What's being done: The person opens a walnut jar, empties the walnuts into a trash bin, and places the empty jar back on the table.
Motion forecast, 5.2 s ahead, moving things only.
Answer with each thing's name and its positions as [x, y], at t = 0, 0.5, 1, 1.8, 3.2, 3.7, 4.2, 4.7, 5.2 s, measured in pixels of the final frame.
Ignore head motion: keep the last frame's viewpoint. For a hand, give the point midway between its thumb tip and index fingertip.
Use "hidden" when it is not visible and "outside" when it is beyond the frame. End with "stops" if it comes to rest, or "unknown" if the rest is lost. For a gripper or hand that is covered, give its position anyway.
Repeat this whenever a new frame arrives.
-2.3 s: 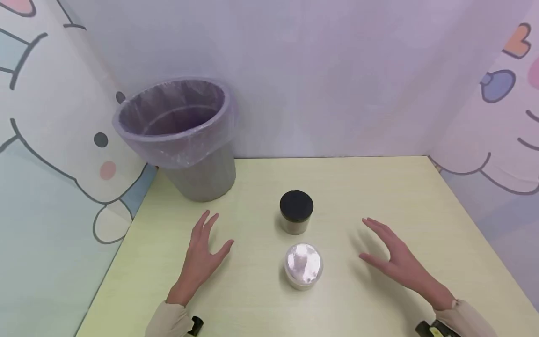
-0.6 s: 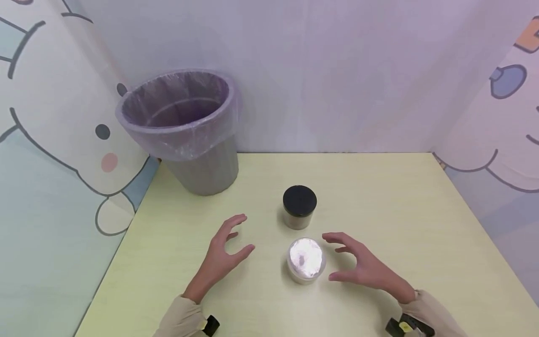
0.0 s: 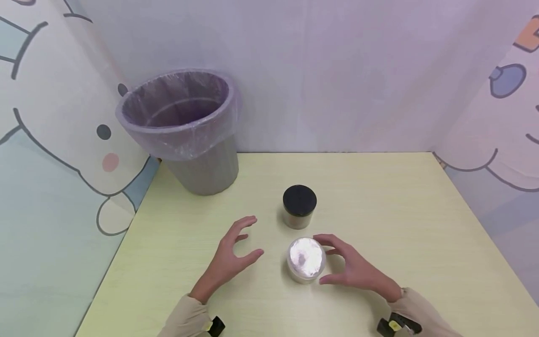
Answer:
clear plastic walnut jar: [306, 263] [306, 261] [306, 260] [307, 255] [312, 260] [310, 254] stops
clear round jar lid: [306, 256] [307, 256] [305, 256] [303, 254] [295, 262] [292, 252] [294, 249] [293, 254] [292, 254]
left hand: [258, 238] [263, 240] [271, 241] [290, 253] [305, 268] [300, 251] [298, 261] [300, 269] [300, 254]
right hand: [318, 263] [310, 265] [310, 265] [312, 260] [304, 264] [302, 257] [303, 254] [303, 257] [302, 259]

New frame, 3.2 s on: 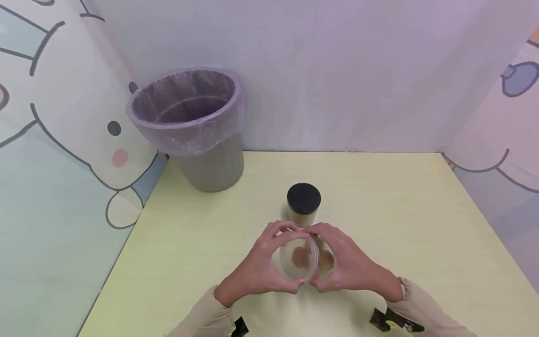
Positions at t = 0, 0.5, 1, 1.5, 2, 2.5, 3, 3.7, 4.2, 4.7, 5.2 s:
clear round jar lid: [298, 257] [295, 248] stops
left hand: [307, 264] [303, 247] [301, 257] [303, 265] [303, 250] [302, 263] [303, 264] [304, 256] [298, 267] [305, 252] [300, 261]

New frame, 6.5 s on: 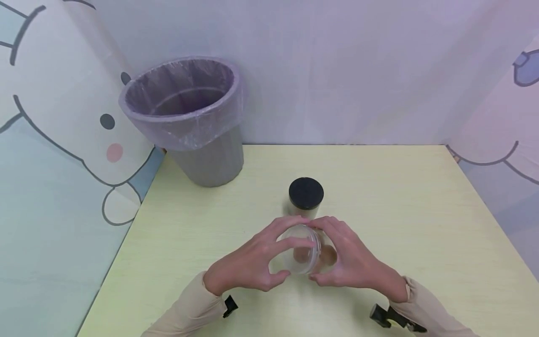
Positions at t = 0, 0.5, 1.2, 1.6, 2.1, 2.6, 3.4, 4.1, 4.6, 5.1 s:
clear plastic walnut jar: [320, 251] [319, 253] [318, 252] [318, 251] [317, 248] [317, 247] [319, 245] [321, 241] [323, 237] [324, 231]
clear round jar lid: [299, 249] [298, 251] [293, 252] [287, 249] [271, 245] [261, 243] [255, 242] [253, 244] [249, 244] [248, 248]
left hand: [300, 262] [306, 259] [301, 256] [295, 254] [283, 250] [273, 246] [265, 246] [261, 247] [258, 247] [257, 252]
right hand: [308, 254] [309, 257] [311, 256] [313, 256] [315, 254] [319, 252] [320, 251] [323, 246] [324, 241] [324, 236]

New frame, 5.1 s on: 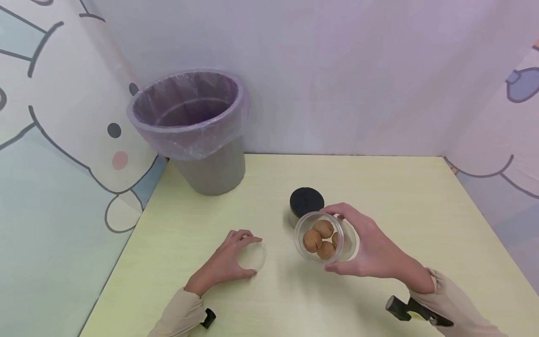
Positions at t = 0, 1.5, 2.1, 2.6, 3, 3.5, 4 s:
clear plastic walnut jar: [325, 239] [323, 211] [321, 198] [316, 188] [313, 179] [308, 169] [303, 157]
left hand: [258, 260] [235, 231] [214, 210] [193, 197] [172, 180] [159, 169] [147, 152]
right hand: [325, 244] [325, 217] [322, 203] [318, 191] [314, 183] [310, 174] [305, 161]

